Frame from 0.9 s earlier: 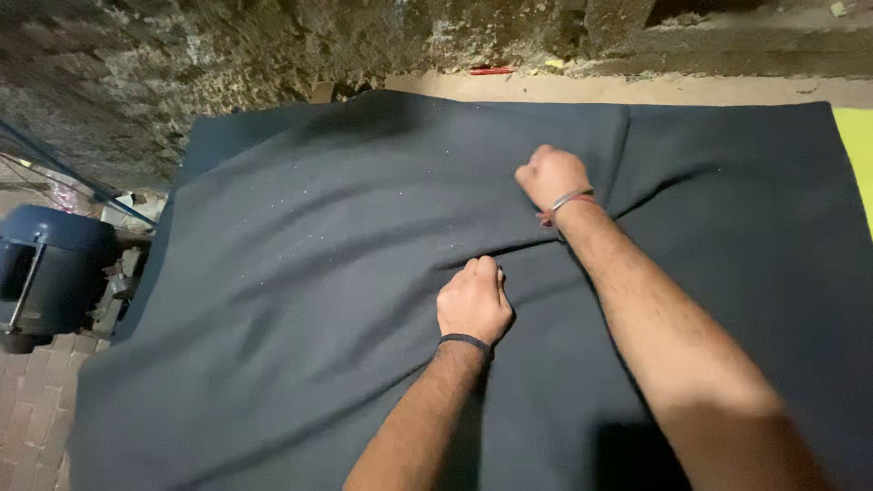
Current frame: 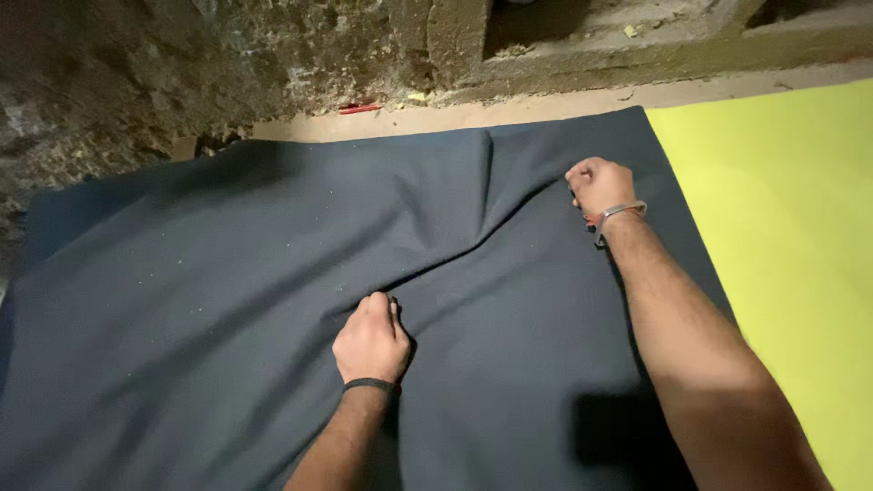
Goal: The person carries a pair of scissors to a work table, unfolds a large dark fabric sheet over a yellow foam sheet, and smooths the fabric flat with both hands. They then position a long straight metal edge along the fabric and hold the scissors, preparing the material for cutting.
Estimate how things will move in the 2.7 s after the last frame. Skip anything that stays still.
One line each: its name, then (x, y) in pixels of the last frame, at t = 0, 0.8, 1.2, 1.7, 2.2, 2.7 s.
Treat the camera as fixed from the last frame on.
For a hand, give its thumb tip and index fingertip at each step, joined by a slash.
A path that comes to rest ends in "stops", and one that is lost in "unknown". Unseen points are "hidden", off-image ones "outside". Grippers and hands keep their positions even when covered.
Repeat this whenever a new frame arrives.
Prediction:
large dark gray fabric sheet: (362, 348) (364, 349) (366, 350) (383, 357) (401, 386) (401, 386)
left hand: (393, 304)/(385, 311) (390, 304)/(382, 312) (389, 303)/(381, 312) (387, 301)/(378, 309) (382, 321)/(380, 323) outside
right hand: (571, 174)/(569, 178) (563, 181)/(559, 187) (553, 181)/(557, 184) (581, 273)/(569, 278) outside outside

